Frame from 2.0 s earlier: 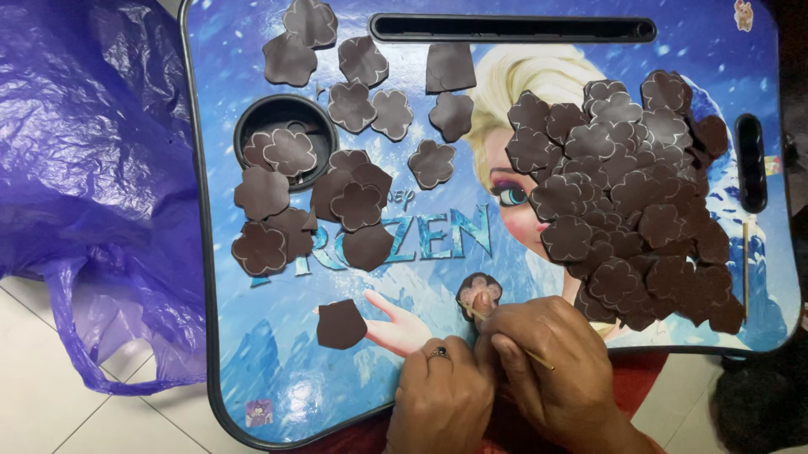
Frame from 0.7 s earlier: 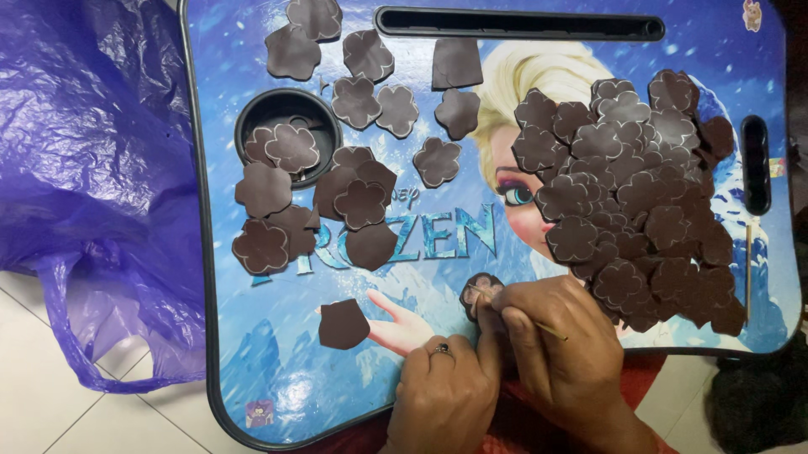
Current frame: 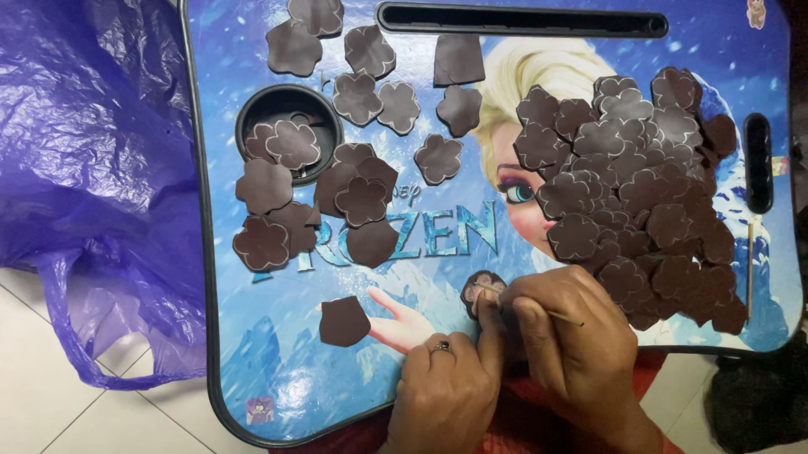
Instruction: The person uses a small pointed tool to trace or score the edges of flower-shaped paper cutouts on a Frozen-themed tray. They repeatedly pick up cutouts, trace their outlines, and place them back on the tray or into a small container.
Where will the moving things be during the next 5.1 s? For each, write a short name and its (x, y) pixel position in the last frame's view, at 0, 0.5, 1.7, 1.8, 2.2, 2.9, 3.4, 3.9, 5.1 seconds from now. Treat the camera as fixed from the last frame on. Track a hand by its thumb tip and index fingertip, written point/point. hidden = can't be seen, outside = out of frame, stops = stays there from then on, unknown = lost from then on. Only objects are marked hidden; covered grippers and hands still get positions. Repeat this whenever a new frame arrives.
thin pointed tracing tool: (533, 305) (523, 307) (551, 312) (553, 309) (554, 319) (557, 332) (568, 330) (561, 339) (566, 349)
pale flower template: (485, 291) (483, 296) (490, 300) (491, 299) (490, 299) (493, 303) (491, 305) (491, 307) (494, 311)
brown flower cutout: (484, 291) (481, 294) (487, 300) (488, 300) (488, 301) (490, 304) (489, 304) (489, 307) (492, 311)
left hand: (477, 345)/(476, 298) (476, 344)/(473, 294) (489, 348)/(489, 298) (487, 348)/(485, 299) (496, 351)/(489, 299) (501, 352)/(488, 306) (506, 358)/(490, 306) (475, 360)/(488, 308) (462, 357)/(490, 307)
right hand: (519, 294)/(518, 293) (508, 298)/(510, 298) (535, 298)/(536, 299) (532, 293)/(536, 294) (535, 306)/(537, 306) (539, 324)/(543, 322) (553, 316)/(555, 319) (543, 328)/(548, 328) (554, 336)/(554, 341)

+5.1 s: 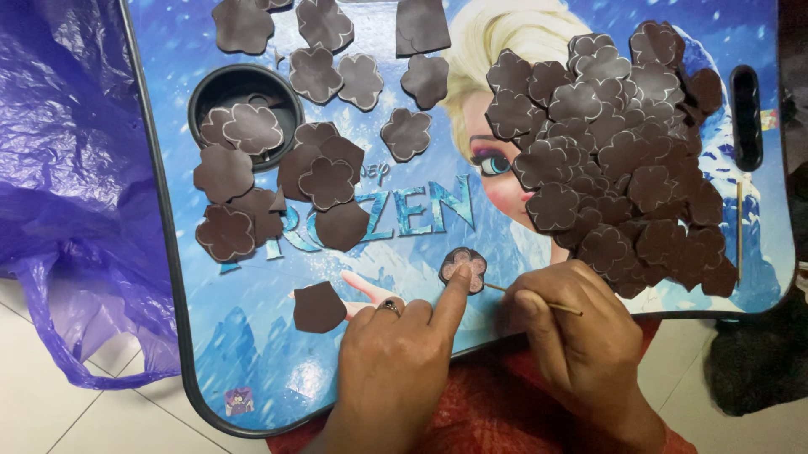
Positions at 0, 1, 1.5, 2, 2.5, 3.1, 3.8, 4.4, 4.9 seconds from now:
thin pointed tracing tool: (533, 299) (508, 313) (501, 318) (492, 312) (489, 315) (491, 308) (525, 272) (537, 290) (540, 312)
left hand: (435, 317)/(460, 266) (432, 315)/(458, 268) (456, 318)/(445, 341) (453, 317)/(439, 340) (455, 322)/(443, 332) (451, 324)/(443, 325) (456, 311)/(450, 273) (455, 321)/(463, 275) (447, 335)/(465, 279)
right hand: (520, 287)/(521, 292) (492, 303)/(493, 302) (485, 308)/(484, 304) (473, 302)/(475, 297) (475, 305)/(474, 306) (474, 297)/(474, 294) (511, 263)/(507, 259) (516, 281)/(519, 279) (522, 307)/(526, 302)

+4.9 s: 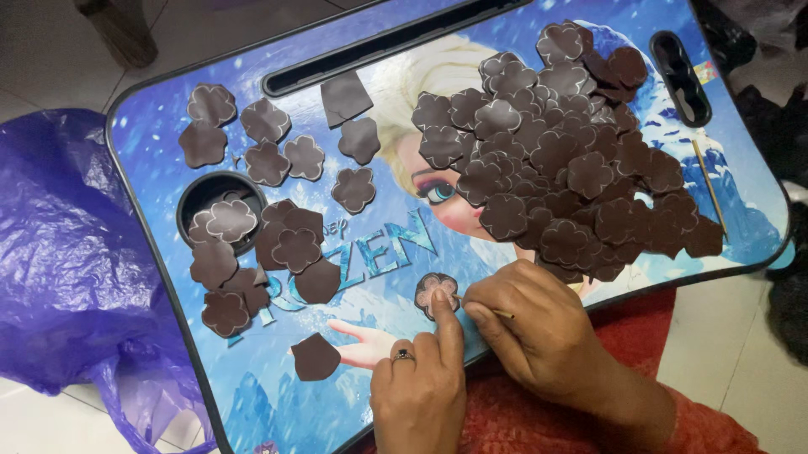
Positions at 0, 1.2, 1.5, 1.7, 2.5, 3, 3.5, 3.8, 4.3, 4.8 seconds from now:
thin pointed tracing tool: (487, 308) (567, 354) (576, 347) (588, 342) hidden hidden hidden hidden hidden (567, 294)
pale flower template: (437, 295) hidden hidden hidden (493, 299) (474, 290) (470, 295) (476, 302) (512, 303) (508, 300)
brown flower cutout: (436, 295) (551, 262) (634, 220) (633, 213) hidden hidden hidden hidden hidden hidden
brown flower cutout: (297, 248) (297, 248) (297, 248) (297, 248) (297, 248) (297, 248) (297, 248) (331, 225) (455, 279) (463, 298)
left hand: (433, 345)/(434, 292) (533, 263)/(527, 248) (617, 223)/(616, 199) (601, 212)/(608, 183) (452, 311)/(442, 293) (199, 334)/(182, 318) (307, 290)/(283, 278) (351, 239)/(306, 243) (450, 303)/(439, 297) (477, 337)/(446, 304)
right hand: (471, 307)/(473, 302) (580, 354)/(579, 345) (584, 348)/(589, 337) (594, 340)/(596, 331) (513, 296)/(511, 288) (492, 296)/(484, 269) (476, 306)/(479, 272) (488, 309)/(485, 278) (530, 295)/(519, 290) (529, 295)/(524, 287)

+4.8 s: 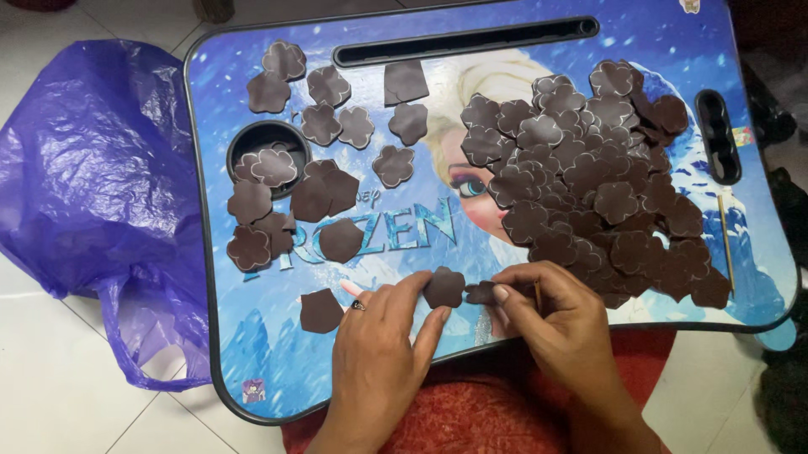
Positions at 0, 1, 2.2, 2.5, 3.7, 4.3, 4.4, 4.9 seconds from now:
thin pointed tracing tool: (538, 298) (449, 259) (462, 271) (463, 272) (471, 275) (471, 281) stops
pale flower template: (482, 293) (416, 264) (426, 265) stops
brown flower cutout: (443, 288) (424, 277) (429, 276) stops
left hand: (445, 313)/(423, 275) (419, 287)/(395, 252) (412, 285)/(404, 255) (408, 286)/(404, 255) (412, 285)/(404, 264) (412, 286)/(404, 263) (413, 286)/(405, 263) (418, 287)/(410, 259)
right hand: (503, 292)/(500, 284) (431, 262)/(426, 242) (441, 286)/(444, 251) (443, 286)/(444, 252) (451, 273)/(447, 248) stops

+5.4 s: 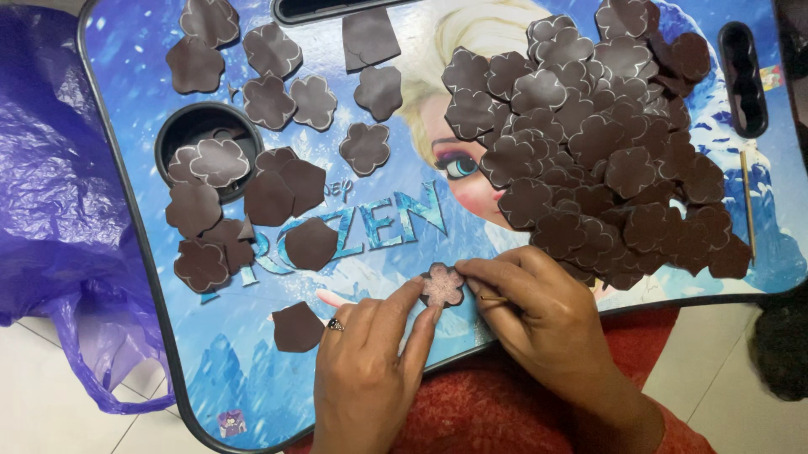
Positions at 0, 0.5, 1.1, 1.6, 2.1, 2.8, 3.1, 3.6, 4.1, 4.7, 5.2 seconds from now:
thin pointed tracing tool: (495, 299) (500, 301) (494, 272) (488, 253) (473, 278) (446, 324) (434, 324) (426, 334) (424, 337) (427, 339) (431, 325)
pale flower template: (442, 285) (440, 284) (433, 251) (427, 230) (427, 250) (415, 278) (415, 278) (418, 276) (416, 277) (417, 279) (406, 280)
brown flower cutout: (439, 284) (437, 282) (430, 250) (425, 229) (422, 252) (411, 280) (412, 280) (415, 278) (413, 280) (414, 282) (403, 284)
left hand: (434, 313)/(417, 283) (431, 311)/(415, 279) (424, 275)/(410, 251) (419, 247)/(404, 228) (423, 286)/(422, 258) (415, 329)/(408, 284) (418, 327)/(406, 303) (417, 333)/(410, 336) (414, 335)/(406, 329) (415, 343)/(407, 318) (405, 337)/(400, 288)
right hand: (476, 289)/(465, 261) (472, 290)/(462, 262) (462, 259)/(457, 232) (454, 240)/(451, 213) (468, 256)/(462, 236) (434, 324)/(428, 313) (423, 320)/(419, 311) (412, 327)/(408, 314) (411, 335)/(409, 323) (413, 335)/(409, 324) (419, 319)/(418, 314)

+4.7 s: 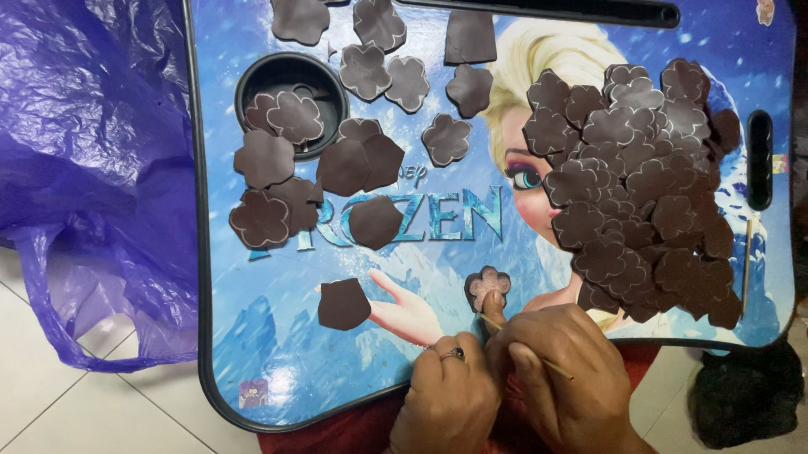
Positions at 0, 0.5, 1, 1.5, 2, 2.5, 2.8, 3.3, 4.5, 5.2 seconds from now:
thin pointed tracing tool: (528, 347) (535, 334) (519, 317) (516, 318) (520, 299) (526, 295) (541, 298) (545, 291) (566, 301) (565, 318)
left hand: (481, 349)/(473, 324) (479, 342)/(481, 294) (471, 348)/(461, 342) (472, 344)/(465, 327) (475, 339)/(475, 288) (478, 338)/(479, 286) (477, 338)/(482, 286) (480, 338)/(487, 286) (512, 353)/(494, 289) (508, 350)/(492, 293)
right hand: (511, 341)/(509, 330) (523, 326)/(520, 322) (501, 305)/(501, 302) (499, 307)/(498, 307) (504, 291)/(506, 288) (514, 282)/(515, 282) (524, 281)/(523, 278) (530, 276)/(528, 276) (554, 288)/(553, 290) (553, 305)/(551, 309)

